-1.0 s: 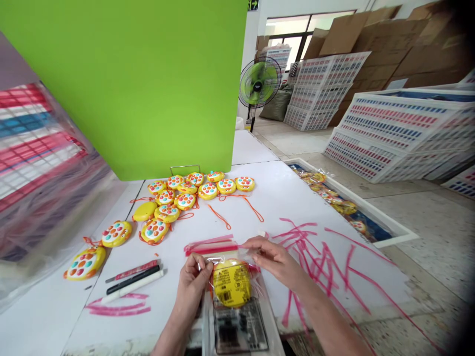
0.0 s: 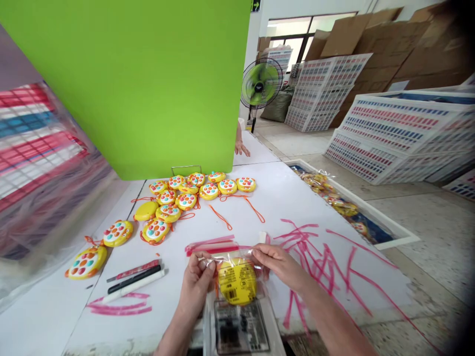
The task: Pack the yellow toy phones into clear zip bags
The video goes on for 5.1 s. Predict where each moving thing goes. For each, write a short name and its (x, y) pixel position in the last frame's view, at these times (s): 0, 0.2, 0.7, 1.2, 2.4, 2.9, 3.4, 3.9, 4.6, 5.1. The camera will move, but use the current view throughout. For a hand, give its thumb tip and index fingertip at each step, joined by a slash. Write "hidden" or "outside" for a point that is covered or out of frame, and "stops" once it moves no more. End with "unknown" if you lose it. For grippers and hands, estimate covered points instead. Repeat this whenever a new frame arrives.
yellow toy phone: (237, 281) (263, 237) hidden hidden hidden hidden hidden hidden hidden hidden
clear plastic bag: (237, 277) (264, 236) hidden hidden hidden hidden hidden hidden hidden hidden
yellow toy phone: (156, 230) (156, 230) (156, 230) (151, 235) (245, 234) (241, 251) (234, 278) (231, 279) (238, 305) (244, 303)
clear plastic bag: hidden (239, 310) (239, 310) (238, 310) (237, 309) (238, 309) (240, 313) (240, 311) (236, 297) (243, 301)
left hand: (215, 261)/(210, 261) (220, 266)/(217, 260) (225, 273)/(229, 273) (233, 284)/(239, 274) (234, 283)/(229, 253) (235, 283)/(235, 285) (233, 282)/(235, 280) (227, 276)/(229, 277) (210, 267)/(202, 247) (221, 269)/(225, 261)
right hand: (253, 251)/(254, 263) (290, 225)/(284, 227) (247, 247)/(240, 245) (160, 251)/(150, 239) (250, 245)/(239, 224) (246, 260)/(237, 236) (224, 252)/(215, 253) (245, 254)/(236, 249) (254, 254)/(242, 236) (237, 261)/(223, 244)

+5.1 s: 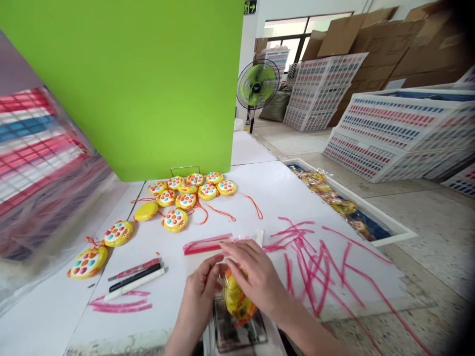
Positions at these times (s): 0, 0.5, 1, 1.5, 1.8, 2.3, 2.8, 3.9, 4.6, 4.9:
yellow toy phone: (240, 297) (245, 296) (238, 288) (238, 288) (238, 283) (238, 286) (239, 289) (233, 285) (234, 292) (251, 259)
clear plastic bag: (239, 295) (244, 292) (239, 284) (238, 283) (237, 282) (237, 285) (238, 286) (233, 285) (234, 291) (252, 259)
left hand: (219, 266)/(223, 258) (218, 268)/(226, 261) (214, 262)/(216, 259) (217, 268)/(218, 266) (212, 265)/(216, 259) (208, 267)/(209, 281) (217, 268)/(208, 263) (205, 268)/(205, 279) (210, 263)/(205, 283) (210, 263)/(211, 280)
right hand: (234, 257)/(219, 241) (265, 230)/(267, 219) (285, 268)/(276, 259) (242, 256)/(236, 249) (253, 254)/(253, 253) (250, 249)/(246, 248) (248, 256)/(247, 255) (255, 250)/(250, 256) (247, 259)/(242, 257) (273, 238)/(268, 231)

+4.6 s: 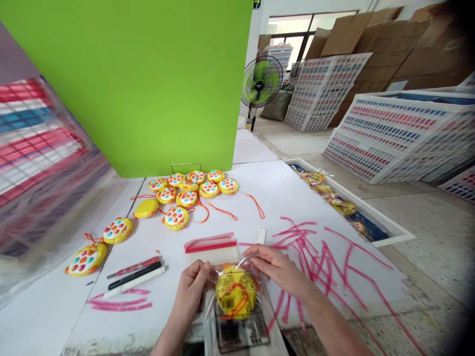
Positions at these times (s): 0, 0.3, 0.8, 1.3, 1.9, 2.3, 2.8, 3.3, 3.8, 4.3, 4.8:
yellow toy phone: (236, 292) (254, 259) hidden hidden hidden hidden hidden hidden hidden hidden hidden
clear plastic bag: (236, 291) (254, 259) hidden hidden hidden hidden hidden hidden hidden hidden hidden
yellow toy phone: (176, 218) (176, 218) (176, 218) (176, 218) (176, 218) (181, 226) (238, 231) (226, 248) (225, 269) (228, 283) (228, 282)
clear plastic bag: hidden (239, 312) (239, 311) (235, 309) (232, 307) (231, 305) (234, 308) (233, 308) (234, 308) (234, 307) (232, 305)
left hand: (212, 263)/(207, 283) (212, 263)/(212, 280) (216, 266)/(219, 279) (221, 267)/(221, 275) (226, 276)/(223, 276) (225, 277)/(224, 281) (226, 271)/(225, 259) (227, 273)/(227, 279) (223, 274)/(225, 277) (219, 270)/(223, 272) (220, 267)/(221, 274)
right hand: (249, 259)/(244, 257) (277, 238)/(271, 230) (254, 252)/(245, 248) (235, 266)/(227, 266) (189, 231)/(179, 220) (183, 240)/(175, 221) (242, 235)/(235, 221) (235, 248)/(233, 226) (228, 255)/(223, 249) (239, 247)/(233, 246) (237, 256)/(224, 243)

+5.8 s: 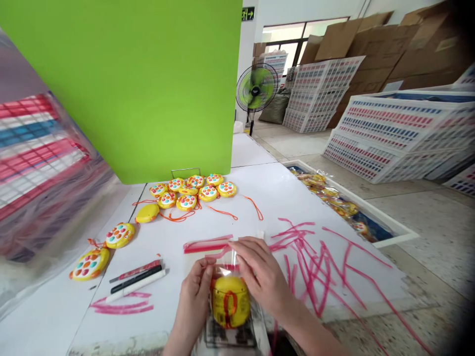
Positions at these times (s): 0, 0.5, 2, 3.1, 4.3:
yellow toy phone: (230, 302) (232, 309) (229, 292) (229, 289) (243, 297)
clear plastic bag: (230, 294) (233, 308) (230, 290) (229, 290) (246, 297)
left hand: (212, 266)/(216, 264) (218, 279)/(226, 270) (214, 267)/(216, 264) (202, 263)/(209, 268) (206, 264)/(209, 260)
right hand: (242, 258)/(227, 243) (220, 271)/(206, 258) (237, 262)/(233, 266) (251, 264)/(246, 269) (256, 262)/(246, 258)

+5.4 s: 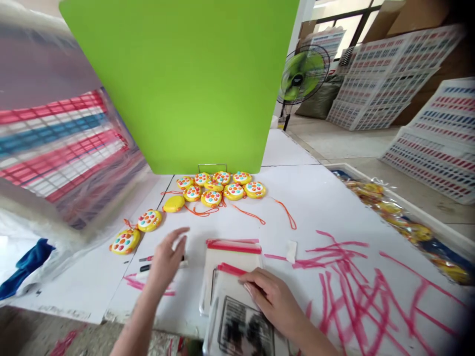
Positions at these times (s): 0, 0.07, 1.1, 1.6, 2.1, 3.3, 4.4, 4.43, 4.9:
yellow toy phone: (125, 241) (125, 241) (247, 280) (262, 266) (266, 265) (271, 257) (251, 299) stops
clear plastic bag: (241, 314) (241, 314) (241, 314) (249, 314) (249, 315) (251, 315) (249, 313) stops
left hand: (185, 237)/(188, 231) (165, 229)/(165, 219) (249, 304)/(238, 262) (251, 287)/(249, 280) (247, 285)/(247, 278) (254, 286)/(255, 284) (245, 277)/(246, 282) stops
right hand: (249, 284)/(239, 285) (249, 283)/(240, 285) (250, 286)/(247, 268) (264, 271)/(269, 256) (267, 267)/(273, 254) (282, 262)/(286, 251) (260, 272)/(251, 265) (263, 271)/(254, 263) (271, 277)/(265, 262)

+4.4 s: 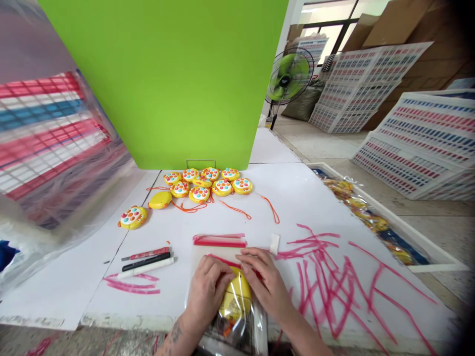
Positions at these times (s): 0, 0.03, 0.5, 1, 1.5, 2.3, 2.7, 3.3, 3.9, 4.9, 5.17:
yellow toy phone: (235, 294) (235, 294) (235, 295) (237, 314) (239, 296) (247, 313) (248, 313) (251, 313) (254, 318) stops
clear plastic bag: (233, 309) (233, 309) (232, 307) (237, 305) (239, 293) (247, 312) (248, 312) (251, 312) (254, 316) (253, 310) (253, 314)
left hand: (230, 272)/(232, 276) (230, 271)/(231, 276) (230, 272)/(232, 277) (231, 273)/(234, 278) (222, 263)/(225, 271) (237, 277)/(244, 270) (235, 278)/(241, 265) (237, 278)/(243, 264) stops
right hand: (245, 266)/(237, 260) (248, 265)/(240, 257) (255, 270)/(250, 256) (255, 262)/(246, 245) (266, 261)/(258, 245) (240, 273)/(227, 257) (240, 269)/(227, 254) (243, 266)/(231, 252) (243, 270)/(235, 260) (257, 262)/(253, 246) (246, 266)/(239, 248)

